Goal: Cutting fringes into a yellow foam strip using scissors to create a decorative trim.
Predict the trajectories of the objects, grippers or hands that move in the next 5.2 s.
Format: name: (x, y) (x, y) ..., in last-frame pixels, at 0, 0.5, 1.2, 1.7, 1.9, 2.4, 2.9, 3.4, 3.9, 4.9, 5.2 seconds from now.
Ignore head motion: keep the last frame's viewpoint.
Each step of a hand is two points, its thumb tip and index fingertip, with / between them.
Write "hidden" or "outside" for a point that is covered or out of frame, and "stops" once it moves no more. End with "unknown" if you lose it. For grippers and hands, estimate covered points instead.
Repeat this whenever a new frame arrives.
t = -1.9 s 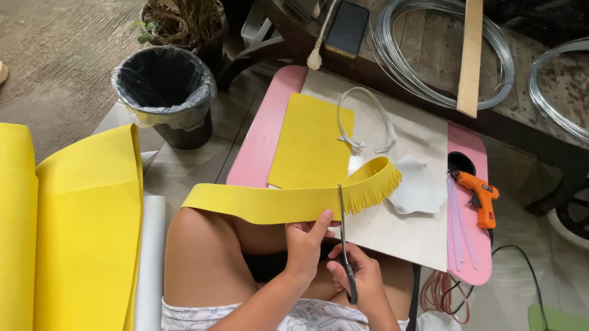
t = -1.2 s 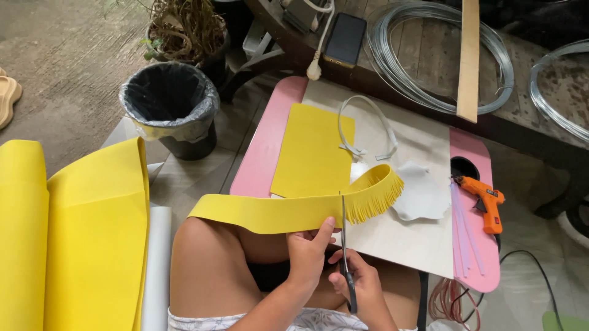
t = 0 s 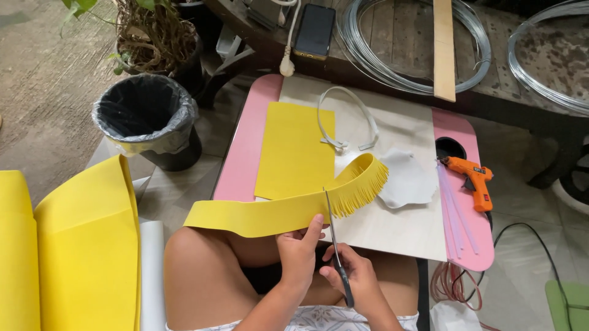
yellow fringed foam strip: (301, 211) (302, 206) (300, 207) (303, 207) (304, 208) (303, 209) (313, 222) (310, 219) (304, 210) stops
left hand: (320, 220)/(318, 215) (319, 215)/(319, 211) (319, 216)/(316, 210) (322, 217)/(321, 212) (323, 218)/(321, 211) (320, 215)/(317, 209) (330, 230)/(325, 227) (325, 225)/(320, 222) (317, 215)/(313, 209) stops
right hand: (318, 269)/(326, 261) (324, 270)/(326, 256) (318, 264)/(325, 256) (320, 267)/(325, 256) (319, 266)/(326, 258) (321, 266)/(326, 259) (328, 260)/(329, 248) (327, 261)/(325, 244) (320, 266)/(320, 252) (320, 271)/(322, 255) (320, 265)/(324, 256)

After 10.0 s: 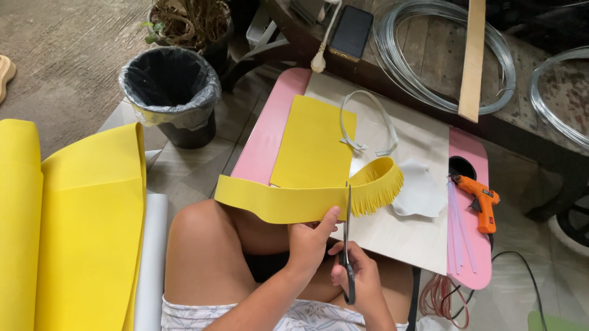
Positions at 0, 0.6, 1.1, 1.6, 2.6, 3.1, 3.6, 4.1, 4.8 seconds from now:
left hand: (335, 212)/(335, 208) (339, 212)/(337, 210) (341, 213)/(340, 212) (340, 213)/(339, 212) (284, 194)/(265, 161) (293, 241)/(288, 217) (334, 214)/(330, 205) stops

